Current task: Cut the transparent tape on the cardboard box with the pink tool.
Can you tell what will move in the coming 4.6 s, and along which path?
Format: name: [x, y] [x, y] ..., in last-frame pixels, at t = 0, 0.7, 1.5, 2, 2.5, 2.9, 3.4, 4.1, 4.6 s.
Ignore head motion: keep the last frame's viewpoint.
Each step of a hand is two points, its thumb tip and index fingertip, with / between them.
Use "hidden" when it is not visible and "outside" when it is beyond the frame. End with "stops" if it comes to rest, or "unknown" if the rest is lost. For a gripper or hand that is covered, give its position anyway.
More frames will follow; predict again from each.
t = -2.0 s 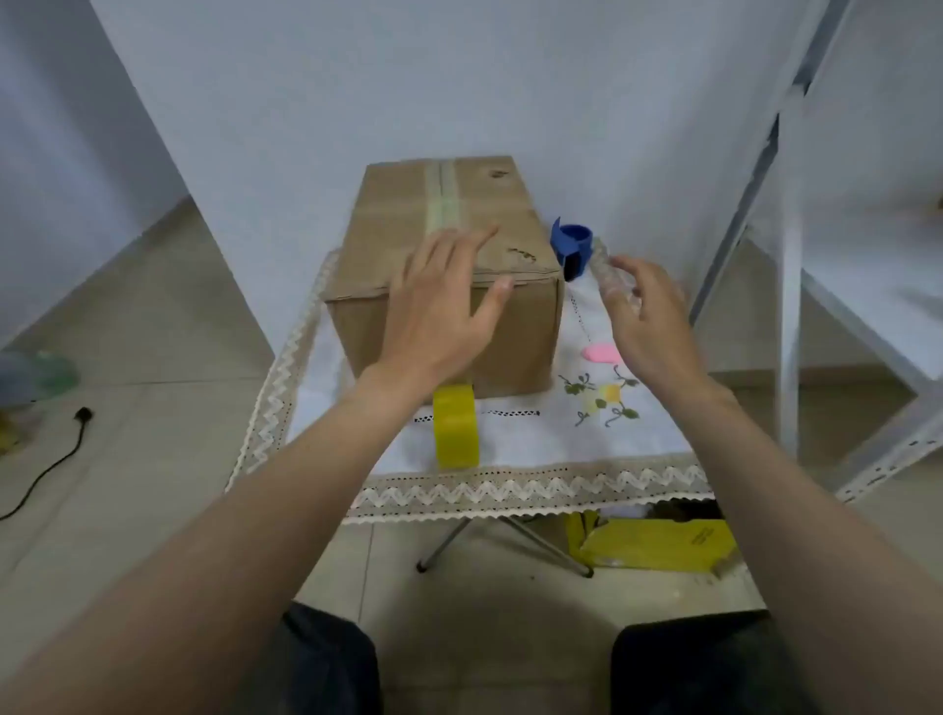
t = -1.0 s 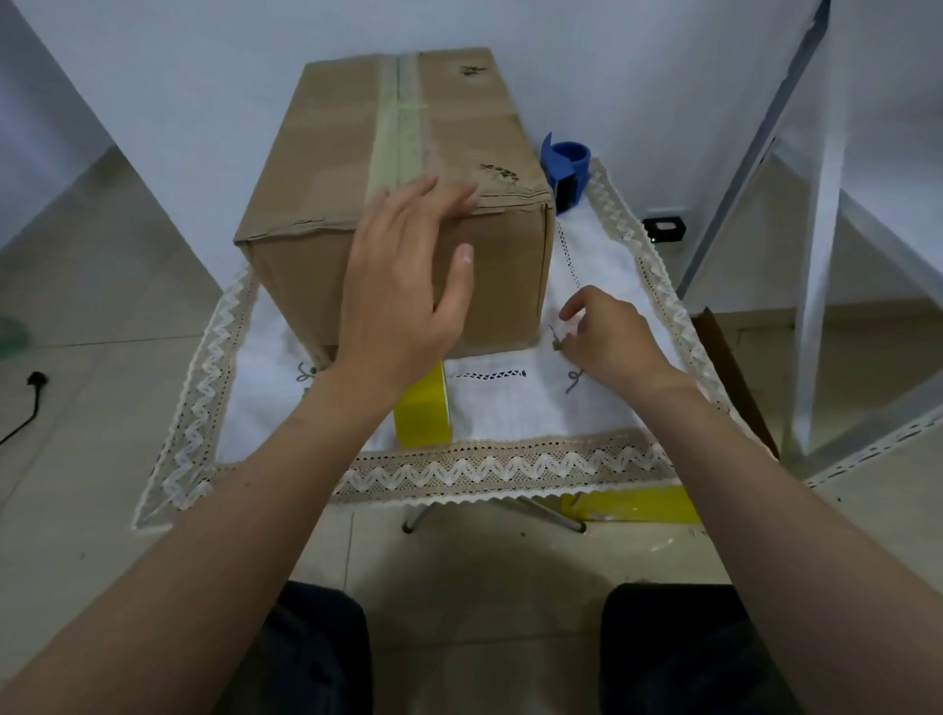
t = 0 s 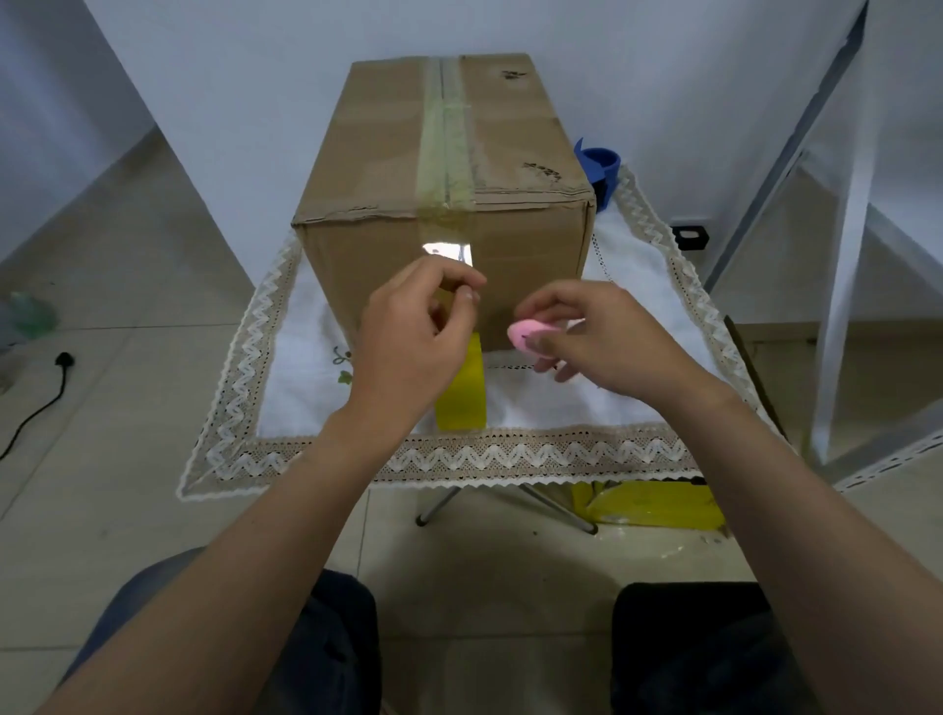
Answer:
pink oval cutter: [532, 336] [487, 311] [498, 290] [473, 331] [464, 337] [458, 343] [452, 341] [462, 340] [516, 340]
left hand: [464, 289]/[477, 285] [465, 302]/[467, 295] [423, 296]/[417, 286] [467, 362]/[449, 316] [461, 360]/[450, 331] [466, 369]/[453, 341] stops
right hand: [523, 334]/[520, 320] [496, 317]/[479, 280] [496, 298]/[488, 287] [463, 341]/[473, 334] [456, 345]/[463, 340] [450, 352]/[456, 341] [446, 344]/[451, 337] [452, 342]/[464, 337] [507, 340]/[520, 342]

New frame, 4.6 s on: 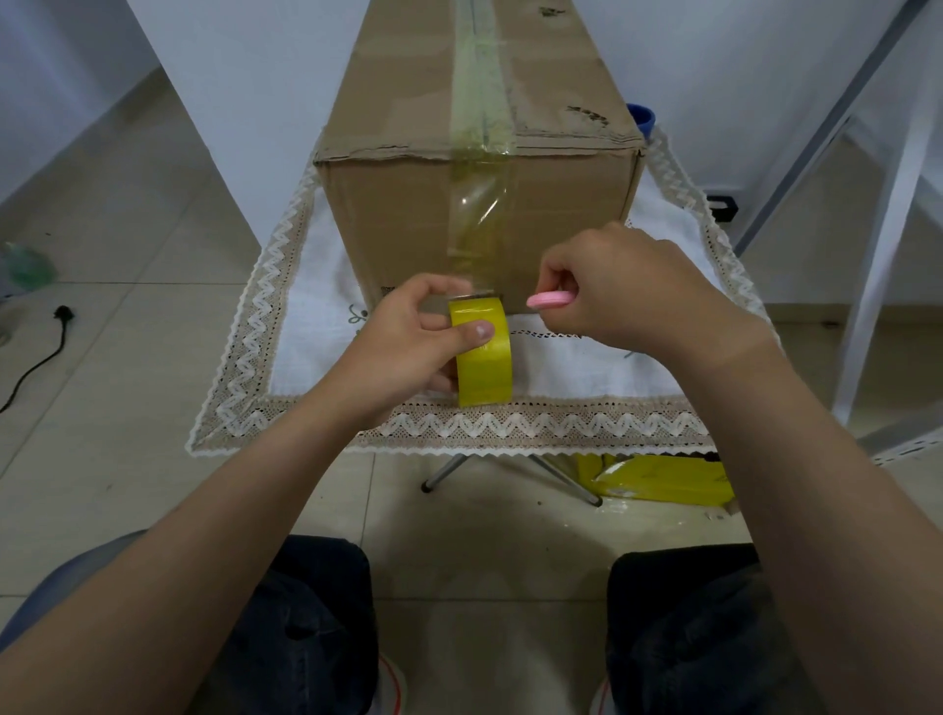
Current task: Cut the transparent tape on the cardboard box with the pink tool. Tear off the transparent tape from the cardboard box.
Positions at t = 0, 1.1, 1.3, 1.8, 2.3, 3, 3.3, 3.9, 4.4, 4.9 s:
pink oval cutter: [551, 299] [630, 286] [644, 284] stops
yellowish tape roll: [482, 352] [493, 353] [493, 355] [510, 357] [655, 331] [684, 339] [679, 339] [659, 288] stops
left hand: [486, 329]/[473, 295] [493, 326]/[482, 301] [494, 329]/[480, 302] [505, 337]/[495, 301] [481, 285]/[482, 298] [465, 284]/[471, 293] [463, 286]/[472, 293] [464, 284]/[474, 292] [472, 280]/[479, 290] [467, 277]/[473, 287]
right hand: [537, 301]/[550, 303] [583, 275]/[589, 323] [503, 292]/[513, 342] [504, 328]/[511, 351] [595, 307]/[638, 304] [627, 320]/[662, 316] [625, 316]/[653, 302] [589, 173]/[616, 158] [458, 135]/[452, 127] [454, 150]/[456, 118]

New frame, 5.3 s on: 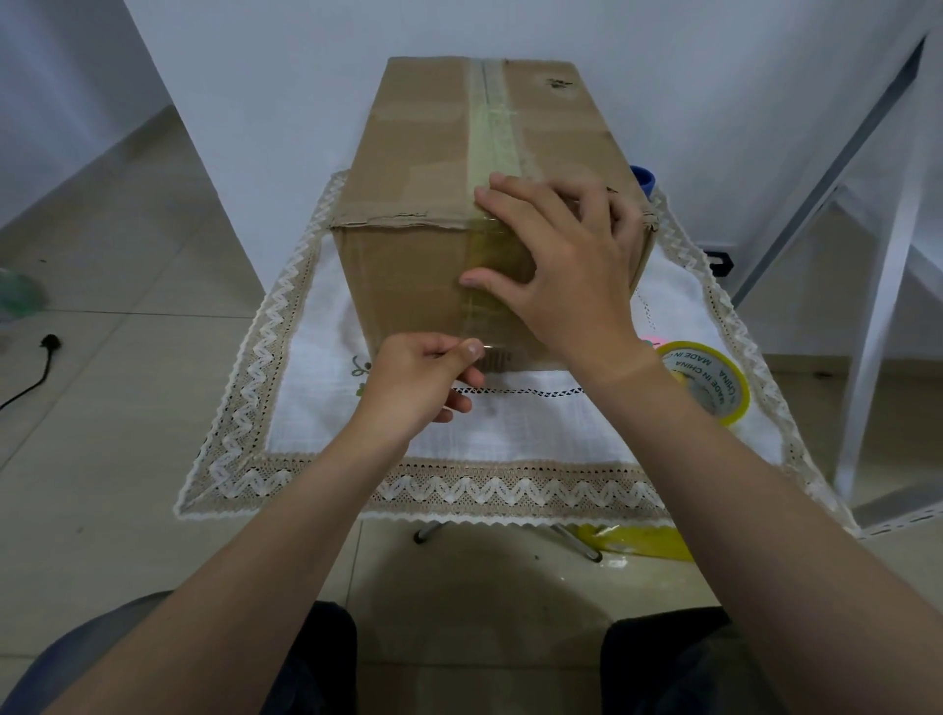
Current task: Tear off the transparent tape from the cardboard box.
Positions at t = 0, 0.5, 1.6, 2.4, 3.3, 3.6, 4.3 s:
right hand: [461, 271]/[486, 195] [470, 240]/[488, 191] [490, 261]/[508, 202] [497, 256]/[512, 205] [512, 264]/[526, 216] [510, 279]/[526, 216] [515, 260]/[534, 211]

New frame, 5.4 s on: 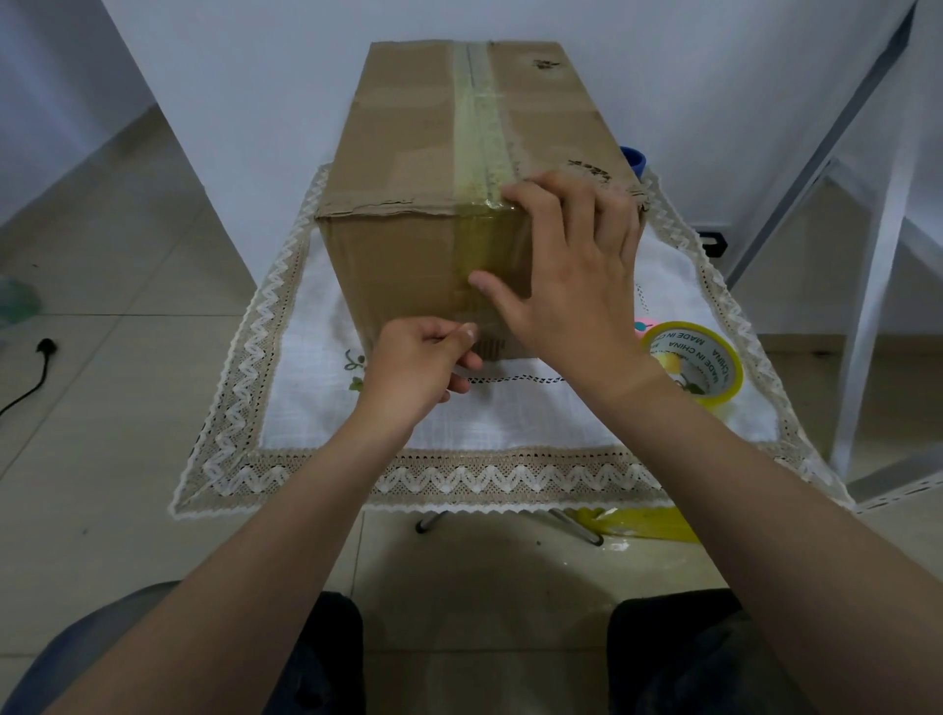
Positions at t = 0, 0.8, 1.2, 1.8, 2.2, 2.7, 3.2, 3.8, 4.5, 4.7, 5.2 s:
left hand: [472, 319]/[478, 330] [468, 317]/[476, 332] [468, 315]/[476, 329] [470, 314]/[478, 321] [472, 316]/[475, 323] [469, 308]/[475, 323] [470, 308]/[476, 319] [472, 308]/[478, 318] [476, 321]/[482, 333] [479, 328]/[487, 344] [457, 313]/[472, 365]
right hand: [476, 274]/[522, 197] [455, 265]/[522, 197] [460, 268]/[526, 195] [482, 262]/[525, 192] [494, 302]/[527, 191] [506, 270]/[531, 188] [501, 318]/[530, 193] [485, 304]/[532, 192] [483, 311]/[532, 194] [473, 280]/[533, 195] [456, 295]/[531, 194]

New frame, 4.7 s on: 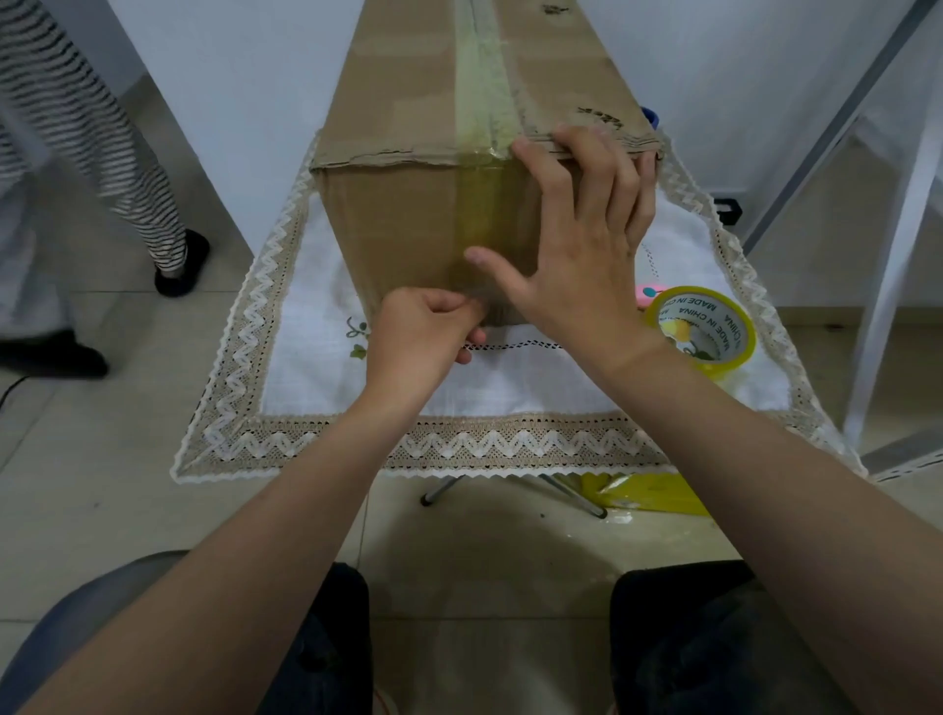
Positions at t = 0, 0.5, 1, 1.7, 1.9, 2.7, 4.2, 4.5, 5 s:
left hand: [479, 295]/[488, 311] [457, 279]/[472, 333] [469, 232]/[470, 210] [474, 143]/[463, 126] [485, 163]/[463, 129] [511, 165]/[466, 145] [492, 207]/[457, 137] [482, 264]/[449, 130] [471, 154]/[449, 137]
right hand: [473, 243]/[536, 149] [455, 260]/[534, 148] [475, 245]/[523, 146] [493, 147]/[513, 139] [472, 148]/[518, 146] [476, 141]/[513, 131] [493, 178]/[518, 139] [497, 247]/[532, 143] [496, 163]/[529, 137]

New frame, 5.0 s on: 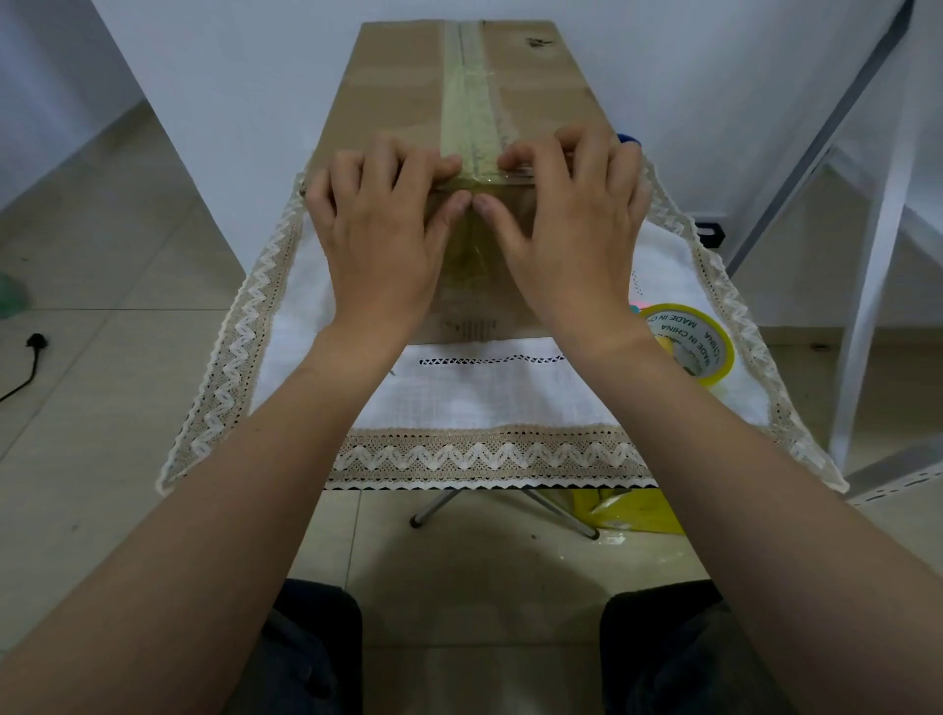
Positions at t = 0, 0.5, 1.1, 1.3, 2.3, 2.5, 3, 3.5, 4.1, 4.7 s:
left hand: [458, 180]/[438, 164] [473, 257]/[432, 160] [442, 307]/[431, 154] [478, 268]/[430, 162] [444, 306]/[431, 157] [485, 230]/[441, 166] [476, 188]/[442, 173] [477, 281]/[432, 165] [466, 303]/[441, 149] [542, 280]/[557, 276]
right hand: [483, 189]/[515, 164] [483, 249]/[525, 171] [473, 291]/[520, 166] [486, 229]/[524, 164] [493, 299]/[521, 169] [475, 247]/[520, 173] [484, 183]/[529, 174] [486, 240]/[532, 170] [510, 301]/[534, 168] [622, 349]/[641, 307]

